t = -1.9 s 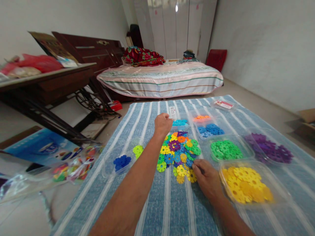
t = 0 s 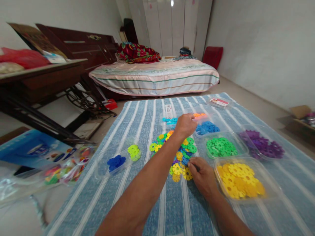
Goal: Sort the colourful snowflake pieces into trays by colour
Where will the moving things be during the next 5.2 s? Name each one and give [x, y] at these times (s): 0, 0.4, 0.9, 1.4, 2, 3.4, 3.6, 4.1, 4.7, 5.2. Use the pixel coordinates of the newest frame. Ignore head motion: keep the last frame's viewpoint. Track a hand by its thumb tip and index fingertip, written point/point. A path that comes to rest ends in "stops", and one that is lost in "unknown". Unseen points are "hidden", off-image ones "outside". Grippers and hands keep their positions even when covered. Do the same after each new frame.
left hand: [196, 124]/[197, 122] [174, 152]/[176, 156] [178, 160]/[177, 158] [181, 154]/[178, 157] [204, 152]/[207, 155] [197, 165]/[198, 167] [174, 176]/[172, 178] [176, 182]/[174, 186] [178, 171]/[176, 171] [174, 176]/[172, 177]

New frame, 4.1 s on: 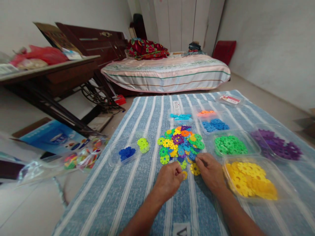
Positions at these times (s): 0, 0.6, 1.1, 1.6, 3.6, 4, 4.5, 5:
lime green snowflake piece: [184, 165] [183, 166] [183, 168] [141, 144] hidden hidden hidden hidden
lime green snowflake piece: [164, 159] [164, 159] [164, 159] [164, 159] [140, 142] hidden hidden hidden
light blue snowflake piece: hidden hidden hidden hidden [168, 159] [168, 159] [169, 157] [171, 126]
left hand: [183, 174]/[181, 178] [185, 164]/[183, 164] [181, 169]/[178, 170] [141, 147]/[142, 150] [136, 141]/[137, 143] [163, 160]/[163, 160] [167, 161]/[166, 163] [170, 126]/[169, 132]

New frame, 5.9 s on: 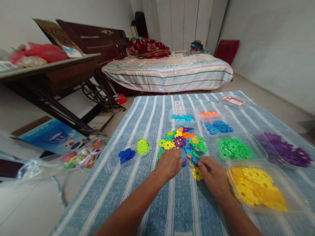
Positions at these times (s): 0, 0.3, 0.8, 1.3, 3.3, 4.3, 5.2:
left hand: [182, 160]/[182, 157] [183, 158]/[182, 159] [182, 152]/[180, 155] [180, 152]/[180, 158] [211, 160]/[211, 163] [183, 158]/[183, 163] [164, 150]/[165, 145]
right hand: [199, 162]/[197, 164] [200, 163]/[197, 165] [200, 163]/[197, 164] [200, 163]/[197, 165] [201, 162]/[198, 165] [197, 164]/[195, 162] [295, 141]/[301, 137]

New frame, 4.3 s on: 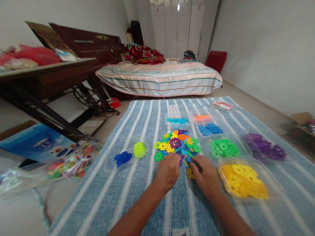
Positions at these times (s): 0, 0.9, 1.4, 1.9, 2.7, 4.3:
pile of mixed colourful snowflake pieces: [178, 146] [178, 146] [175, 146] [172, 148] [174, 157] [179, 154]
left hand: [179, 158]/[179, 164] [161, 152]/[162, 147] [169, 150]/[162, 142] [170, 163]/[166, 149] [175, 150]/[173, 142] [179, 152]/[177, 146]
right hand: [192, 163]/[190, 161] [272, 138]/[277, 136] [180, 145]/[186, 136] [177, 164]/[180, 154] [177, 146]/[175, 137] [179, 157]/[179, 152]

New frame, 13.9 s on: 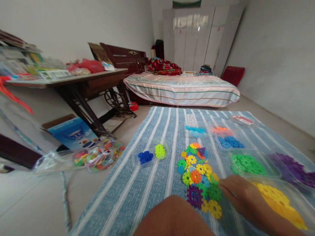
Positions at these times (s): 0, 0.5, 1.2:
right hand: [221, 187]/[220, 191] [223, 180]/[214, 177] [256, 184]/[252, 183]

